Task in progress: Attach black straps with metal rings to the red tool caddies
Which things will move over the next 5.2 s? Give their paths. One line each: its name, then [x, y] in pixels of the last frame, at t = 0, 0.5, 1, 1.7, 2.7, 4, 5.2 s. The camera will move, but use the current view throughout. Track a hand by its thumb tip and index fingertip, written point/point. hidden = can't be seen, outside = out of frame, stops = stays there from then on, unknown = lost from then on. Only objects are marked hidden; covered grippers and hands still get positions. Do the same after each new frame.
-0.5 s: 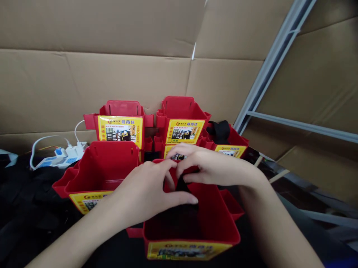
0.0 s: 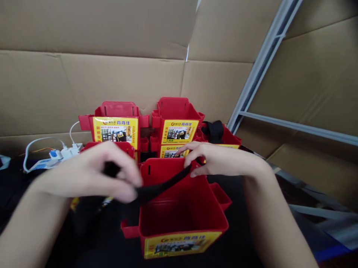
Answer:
red tool caddy with yellow label: [180, 208] [180, 212] [184, 211] [180, 218] [172, 217] [173, 213] [149, 219]
black strap: [159, 188] [157, 167] [175, 190] [164, 174] [107, 243] [124, 215] [158, 170]
left hand: [137, 190]/[135, 186] [149, 145]/[150, 158] [181, 206]/[182, 186] [171, 184]/[169, 173] [96, 130]/[98, 118] [122, 152]/[128, 135] [150, 157]/[155, 161]
right hand: [192, 175]/[187, 171] [183, 164]/[184, 165] [194, 187]/[185, 185] [183, 189]/[162, 151] [171, 164]/[173, 178] [193, 183]/[185, 175] [156, 171]/[161, 173]

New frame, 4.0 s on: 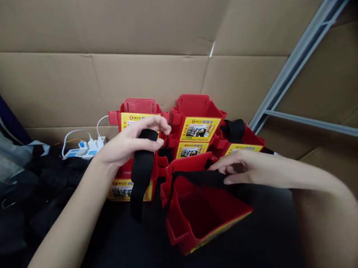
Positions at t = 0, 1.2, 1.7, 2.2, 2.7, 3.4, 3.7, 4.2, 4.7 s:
red tool caddy with yellow label: [201, 205] [187, 207] [190, 205] [189, 205] [200, 200] [199, 199] [199, 197] [210, 201] [212, 207]
black strap: [159, 201] [189, 164] [185, 182] [179, 203] [162, 184] [165, 180] [164, 177] [172, 177] [172, 187]
left hand: [161, 145]/[166, 131] [182, 152]/[185, 156] [171, 163]/[180, 163] [166, 162]/[170, 167] [130, 129]/[131, 124] [159, 146]/[162, 147] [156, 142]/[160, 141] [157, 144]/[158, 137] [170, 207]/[165, 203]
right hand: [221, 180]/[210, 172] [188, 165]/[189, 168] [184, 177]/[191, 192] [177, 162]/[185, 172] [184, 159]/[176, 159] [184, 157]/[177, 157] [185, 156]/[177, 155] [192, 159]/[184, 157] [192, 164]/[183, 162]

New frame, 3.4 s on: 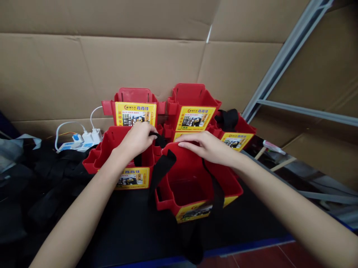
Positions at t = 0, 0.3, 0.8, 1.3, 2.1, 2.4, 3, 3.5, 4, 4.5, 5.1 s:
red tool caddy with yellow label: [195, 181] [194, 180] [204, 182] [206, 187] [211, 194] [210, 194] [202, 192] [203, 194] [204, 194] [198, 193] [198, 191]
black strap: [162, 167] [161, 164] [169, 164] [169, 172] [174, 163] [167, 183] [180, 200] [184, 201] [186, 183] [178, 169] [182, 168]
left hand: [155, 135]/[159, 136] [153, 131]/[156, 131] [154, 132]/[154, 126] [168, 189]/[162, 186] [191, 183]/[188, 173] [156, 146]/[163, 143] [149, 125]/[149, 125] [162, 143]/[166, 147] [158, 147]/[172, 145] [148, 134]/[150, 136] [158, 146]/[159, 153]
right hand: [180, 144]/[173, 145] [181, 142]/[173, 142] [188, 145]/[180, 144] [188, 150]/[179, 149] [186, 164]/[174, 151] [182, 162]/[173, 162] [181, 162]/[171, 162] [179, 163]/[170, 164] [203, 197]/[192, 175] [192, 185]/[184, 175] [197, 175]/[187, 163]

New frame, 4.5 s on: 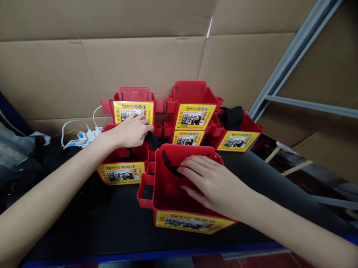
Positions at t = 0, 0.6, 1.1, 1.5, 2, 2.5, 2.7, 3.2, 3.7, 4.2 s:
black strap: [172, 167] [176, 165] [170, 162] [177, 167] [178, 161] [200, 166] [204, 166] [203, 161] [186, 156] [194, 160]
left hand: [145, 132]/[148, 134] [153, 144]/[155, 150] [158, 145]/[164, 146] [167, 163]/[175, 160] [168, 156]/[166, 160] [181, 163]/[194, 162] [185, 160]/[187, 165] [177, 158]/[177, 162] [176, 158]/[176, 160] [187, 168]/[183, 171]
right hand: [184, 182]/[178, 172] [190, 173]/[182, 161] [186, 169]/[176, 167] [192, 169]/[178, 164] [195, 168]/[187, 166] [206, 157]/[194, 152] [216, 151]/[203, 147] [219, 165]/[212, 154] [192, 169]/[185, 144] [197, 156]/[191, 162]

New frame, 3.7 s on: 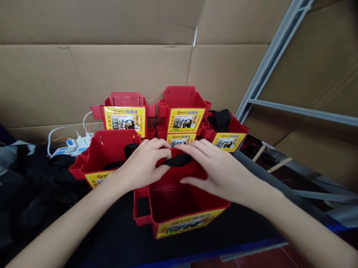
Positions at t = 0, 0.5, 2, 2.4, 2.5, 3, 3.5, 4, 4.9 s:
red tool caddy with yellow label: [182, 196] [178, 194] [182, 194] [176, 189] [178, 185] [188, 173] [189, 176] stops
black strap: [178, 160] [186, 164] [141, 160] [122, 125] [97, 133] [150, 183] [167, 161] [155, 142] [173, 148]
left hand: [168, 162]/[168, 164] [179, 172]/[175, 175] [74, 149]/[91, 137] unknown
right hand: [184, 173]/[176, 148] [188, 160]/[183, 165] [206, 155]/[191, 154] [188, 156]/[170, 157] [190, 151]/[174, 153] [203, 149]/[192, 146] [184, 156]/[182, 161] [163, 153]/[166, 150] [182, 154]/[173, 138]

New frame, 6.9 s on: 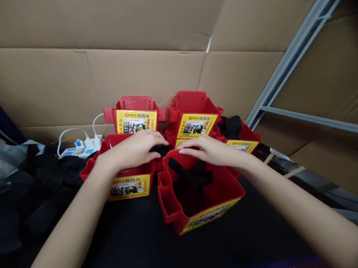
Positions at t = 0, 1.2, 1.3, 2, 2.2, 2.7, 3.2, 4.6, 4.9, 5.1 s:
red tool caddy with yellow label: [199, 190] [203, 194] [203, 194] [199, 197] [199, 198] [197, 199] [196, 199] [196, 202] [191, 214] [191, 215]
black strap: [187, 179] [170, 169] [183, 173] [183, 172] [188, 171] [191, 172] [191, 169] [187, 169] [186, 178] [187, 182]
left hand: [159, 152]/[168, 145] [120, 136]/[130, 140] [113, 138]/[124, 134] [136, 147]/[145, 138] [169, 156]/[174, 147] [172, 172]/[180, 173] [170, 171]/[170, 173] [164, 171]/[161, 176] [158, 174]/[156, 182] [161, 180]/[157, 182]
right hand: [181, 151]/[175, 154] [183, 153]/[177, 156] [182, 153]/[176, 156] [182, 153]/[171, 152] [207, 146]/[193, 144] [208, 160]/[200, 160] [207, 159]/[201, 157] [208, 158]/[202, 154] [227, 157]/[214, 155] [227, 170]/[211, 152]

